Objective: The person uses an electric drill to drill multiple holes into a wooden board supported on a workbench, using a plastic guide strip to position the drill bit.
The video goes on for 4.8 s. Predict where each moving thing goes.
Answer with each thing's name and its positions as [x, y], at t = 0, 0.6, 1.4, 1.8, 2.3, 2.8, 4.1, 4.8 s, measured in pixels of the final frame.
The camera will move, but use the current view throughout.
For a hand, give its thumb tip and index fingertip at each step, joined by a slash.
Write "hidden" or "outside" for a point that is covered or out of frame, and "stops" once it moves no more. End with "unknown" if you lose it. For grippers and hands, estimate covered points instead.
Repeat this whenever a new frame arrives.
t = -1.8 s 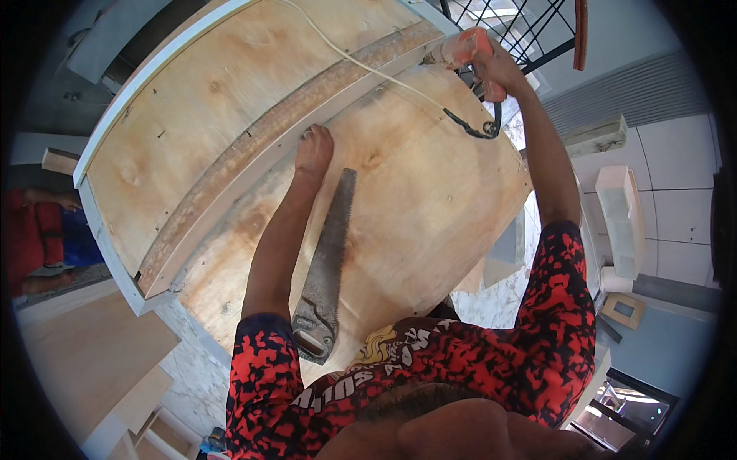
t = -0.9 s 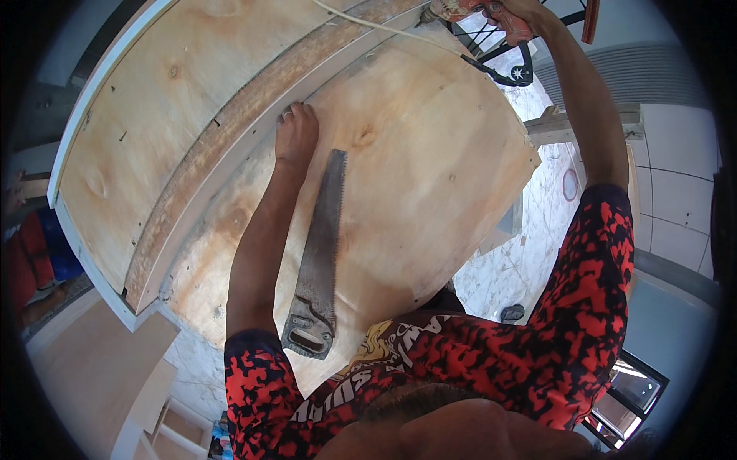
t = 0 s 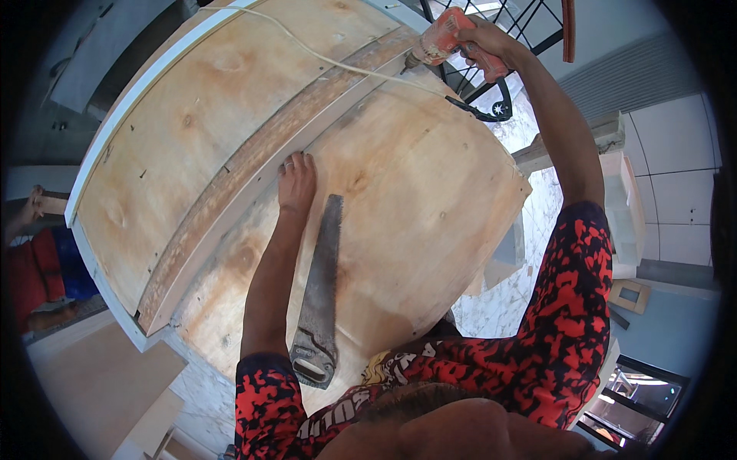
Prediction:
orange corded electric drill: [447, 34] [433, 55] [473, 161] [450, 165] [448, 171] stops
left hand: [306, 167]/[304, 161] [309, 167]/[306, 158] [289, 167]/[283, 160] [256, 223]/[240, 221] [269, 223]/[248, 220] stops
right hand: [456, 35]/[454, 28] [448, 48]/[440, 35] [473, 177]/[470, 163] [446, 186]/[448, 174] [312, 192]/[314, 185] [292, 159]/[299, 154] [398, 77]/[408, 70] [401, 74]/[405, 70]

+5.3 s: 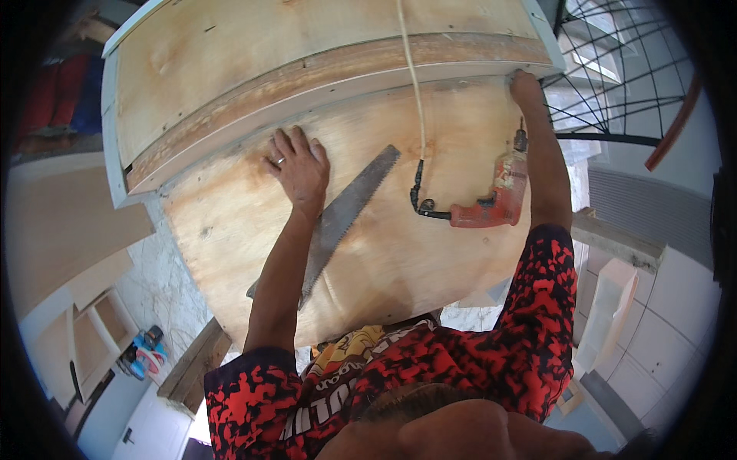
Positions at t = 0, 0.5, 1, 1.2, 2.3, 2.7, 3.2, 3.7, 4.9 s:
orange corded electric drill: [508, 190] [508, 190] [507, 193] [508, 184] [593, 162] [592, 162] [591, 158] [590, 158] [598, 161]
right hand: [515, 78]/[516, 78] [530, 45]/[532, 44] [487, 215]/[500, 221] [484, 196]/[496, 201] [604, 150]/[597, 148] [609, 154]/[599, 150] [605, 152]/[604, 147] [604, 151]/[598, 148] [606, 157]/[600, 154]

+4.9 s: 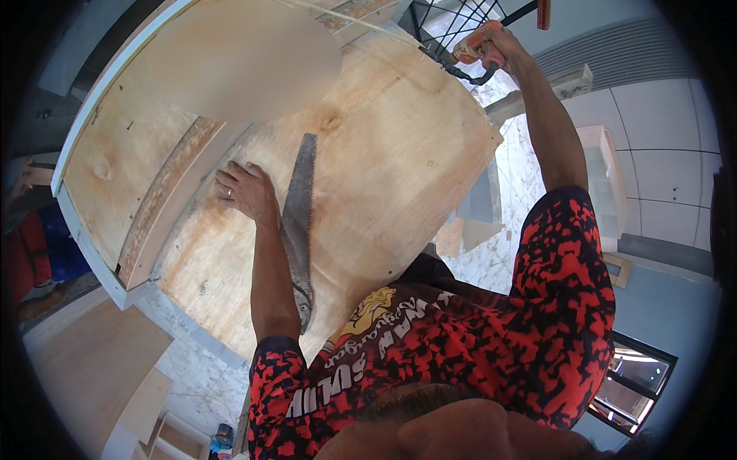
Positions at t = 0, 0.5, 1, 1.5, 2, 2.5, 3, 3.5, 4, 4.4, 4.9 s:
orange corded electric drill: [478, 44] [478, 43] [481, 72] [378, 120] [365, 132] [365, 132] [365, 132] [365, 132] [362, 124] [357, 133] [465, 119]
left hand: [250, 165]/[230, 165] [247, 165]/[228, 164] [253, 164]/[237, 160] [324, 197]/[328, 191] [319, 220]/[310, 209] [324, 225]/[321, 218] [331, 222]/[328, 217] [332, 223]/[328, 216] [331, 219]/[327, 210] [346, 168]/[335, 139] [439, 146]/[424, 125]
right hand: [482, 36]/[477, 38] [482, 33]/[476, 34] [487, 73]/[479, 65] [382, 139]/[389, 122] [432, 75]/[430, 70] [360, 37]/[360, 41] [276, 26]/[273, 19] [284, 51]/[281, 39] [358, 139]/[375, 132] [347, 148]/[372, 137] [426, 166]/[445, 151]

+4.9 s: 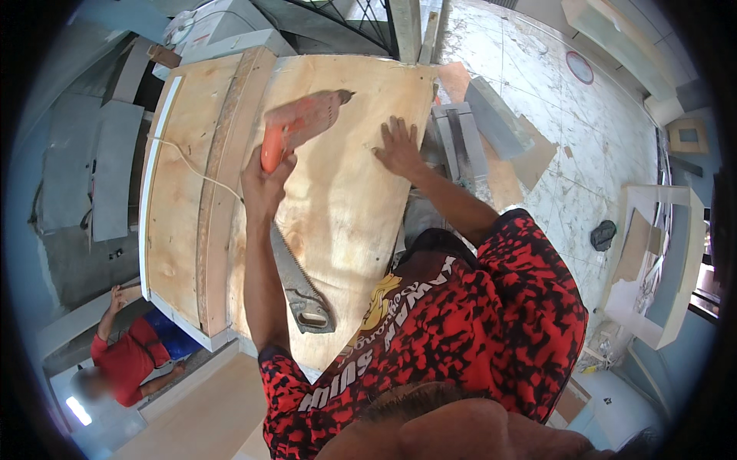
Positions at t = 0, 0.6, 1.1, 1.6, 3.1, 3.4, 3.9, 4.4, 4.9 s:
orange corded electric drill: [297, 122] [386, 56] [386, 57] [383, 59] [398, 55] [393, 60] [384, 89] [396, 61] [394, 59]
left hand: [291, 159]/[282, 150] [372, 73]/[364, 63] [373, 74]/[365, 66] [368, 76]/[362, 68] [372, 73]/[375, 67] [368, 80]/[369, 74] [369, 114]/[363, 94] [376, 80]/[371, 69] [376, 65]/[370, 57]
right hand: [376, 151]/[385, 126] [367, 157]/[378, 132] [367, 159]/[378, 133] [366, 159]/[376, 134] [365, 164]/[375, 137] [365, 163]/[375, 137] [423, 104]/[412, 109] [414, 87]/[414, 64] [416, 74]/[412, 64]

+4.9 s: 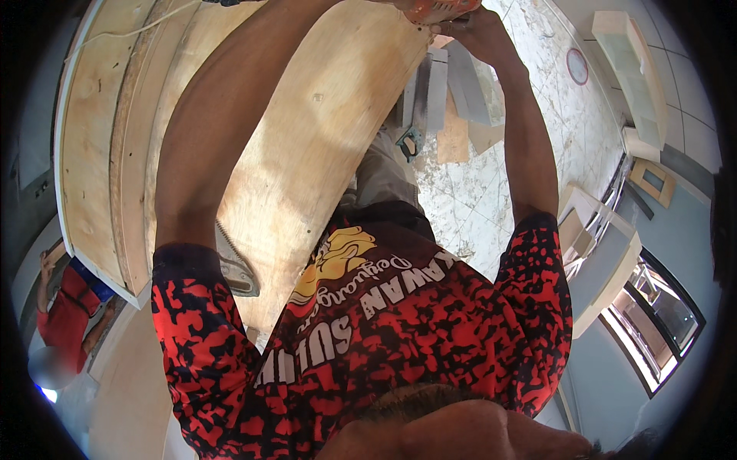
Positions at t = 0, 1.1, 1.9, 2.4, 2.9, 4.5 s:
orange corded electric drill: [438, 9] [434, 12] [410, 9] [421, 14] [409, 16] [224, 204]
left hand: [405, 3]/outside [397, 9]/outside [372, 9]/outside [390, 12]/[377, 7] [384, 8]/outside [176, 250]/[177, 200]
right hand: [438, 26]/[438, 11] [437, 29]/[438, 8] outside outside [456, 44]/[450, 40] [276, 189]/[229, 169]

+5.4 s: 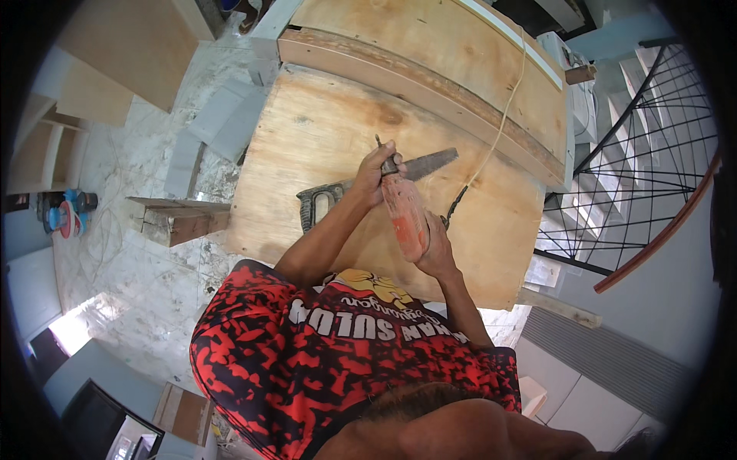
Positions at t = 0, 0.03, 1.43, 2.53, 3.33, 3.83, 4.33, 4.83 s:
orange corded electric drill: [404, 214] [403, 215] [401, 221] [404, 213] [453, 183] stops
left hand: [387, 141]/[391, 153] [388, 142]/[391, 154] [397, 156]/[395, 159] [349, 159]/[376, 160] [458, 165]/[464, 168] [459, 160]/[462, 162] stops
right hand: [407, 246]/[424, 211] [405, 248]/[422, 210] [408, 243]/[417, 219] [424, 239]/[428, 212] [453, 217]/[465, 188] [453, 213]/[467, 183] [448, 209]/[466, 186] [446, 209]/[461, 201]

